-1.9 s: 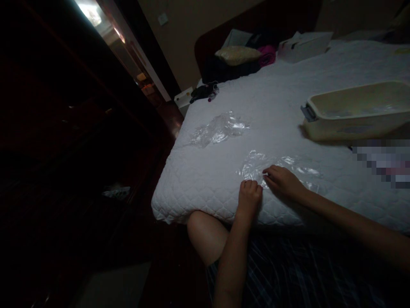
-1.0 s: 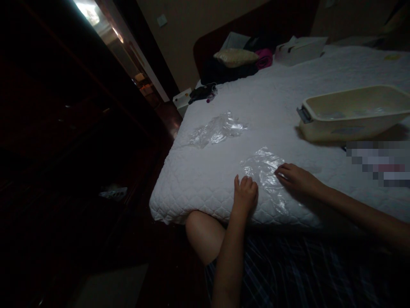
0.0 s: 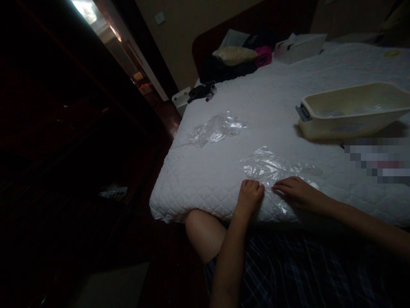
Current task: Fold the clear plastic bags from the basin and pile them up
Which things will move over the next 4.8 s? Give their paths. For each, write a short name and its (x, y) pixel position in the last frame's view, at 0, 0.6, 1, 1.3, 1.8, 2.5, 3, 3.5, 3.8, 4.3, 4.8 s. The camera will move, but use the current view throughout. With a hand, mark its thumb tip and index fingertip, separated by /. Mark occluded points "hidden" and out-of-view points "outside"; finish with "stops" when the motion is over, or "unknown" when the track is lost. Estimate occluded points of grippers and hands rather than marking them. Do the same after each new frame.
left hand: (263, 191)/(262, 189) (263, 190)/(262, 189) (263, 191)/(262, 190) (263, 191)/(262, 190) (265, 191)/(266, 186) (264, 192)/(265, 188) (264, 191)/(266, 188) (267, 193)/(268, 188) (266, 193)/(267, 190) (275, 195)/(276, 192) (274, 194)/(276, 191)
right hand: (282, 193)/(272, 190) (280, 191)/(273, 187) (279, 183)/(276, 181) (277, 179)/(277, 173) (277, 181)/(276, 181) (278, 183)/(270, 182) (278, 181)/(268, 178) (276, 179)/(267, 177) (285, 178)/(277, 175) (298, 194)/(286, 190) (295, 191)/(283, 189)

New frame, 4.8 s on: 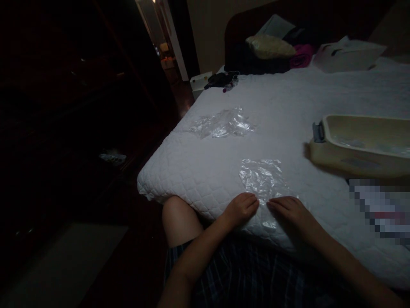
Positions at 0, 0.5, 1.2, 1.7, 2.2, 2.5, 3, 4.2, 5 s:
left hand: (257, 208)/(259, 205) (259, 208)/(258, 205) (260, 204)/(256, 204) (260, 201)/(257, 204) (261, 207)/(262, 201) (261, 206)/(262, 202) (265, 213)/(269, 205) (269, 217)/(270, 208) (269, 216)/(270, 208)
right hand: (278, 212)/(267, 205) (272, 208)/(266, 204) (271, 204)/(268, 199) (273, 204)/(268, 198) (269, 204)/(264, 193) (269, 202)/(264, 192) (290, 199)/(281, 193) (282, 205)/(277, 202) (280, 196)/(282, 197)

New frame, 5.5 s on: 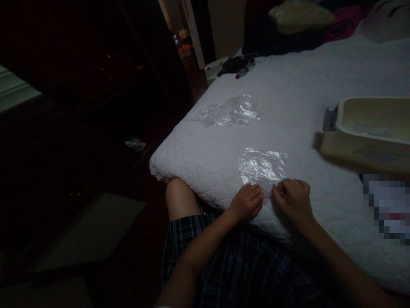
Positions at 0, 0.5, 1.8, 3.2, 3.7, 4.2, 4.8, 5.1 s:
right hand: (275, 186)/(278, 192) (268, 190)/(263, 185) (286, 182)/(279, 176) (288, 189)/(283, 186) (277, 184)/(278, 178) (274, 187)/(268, 183) (274, 188)/(266, 183) (277, 185)/(271, 179)

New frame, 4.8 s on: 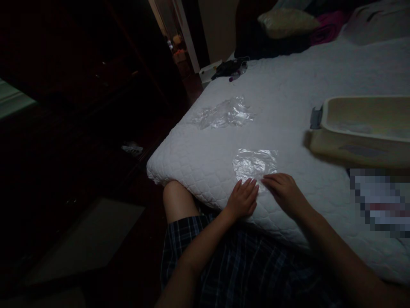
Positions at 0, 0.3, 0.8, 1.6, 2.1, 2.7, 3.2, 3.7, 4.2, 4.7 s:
left hand: (254, 201)/(259, 188) (254, 201)/(258, 188) (254, 201)/(258, 188) (254, 201)/(257, 189) (254, 201)/(257, 189) (247, 193)/(250, 185) (228, 154)/(230, 151) (232, 155)/(232, 161) (239, 160)/(236, 159) (237, 159)/(236, 158)
right hand: (268, 186)/(261, 181) (271, 183)/(265, 177) (272, 186)/(268, 185) (273, 186)/(268, 185) (273, 185)/(268, 185) (281, 179)/(278, 177) (281, 160)/(280, 155) (274, 159)/(275, 158) (269, 162)/(272, 161) (270, 162)/(273, 161)

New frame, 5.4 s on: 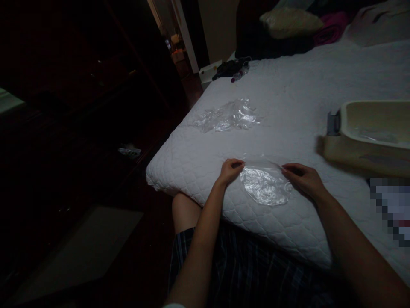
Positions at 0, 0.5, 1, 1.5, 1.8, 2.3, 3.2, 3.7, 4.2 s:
left hand: (243, 166)/(245, 164) (241, 166)/(244, 164) (244, 167)/(244, 163) (243, 168)/(244, 164) (242, 165)/(243, 163) (237, 171)/(237, 180) (247, 176)/(242, 176) stops
right hand: (281, 171)/(282, 169) (285, 172)/(283, 171) (286, 170)/(283, 169) (282, 172)/(282, 169) (283, 170)/(285, 168) (297, 181)/(297, 183) (286, 183)/(287, 184) (285, 187)/(285, 186) (288, 185)/(286, 185)

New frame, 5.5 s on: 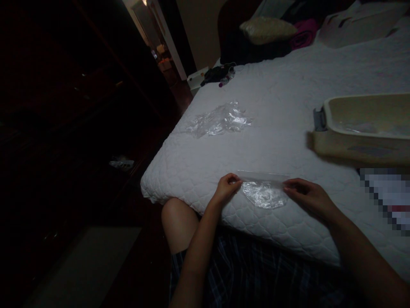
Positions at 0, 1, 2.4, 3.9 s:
left hand: (244, 182)/(239, 182) (243, 185)/(240, 182) (243, 188)/(245, 188) (249, 206)/(252, 194)
right hand: (284, 189)/(284, 186) (284, 189)/(284, 186) (289, 188)/(287, 187) (253, 216)/(253, 192)

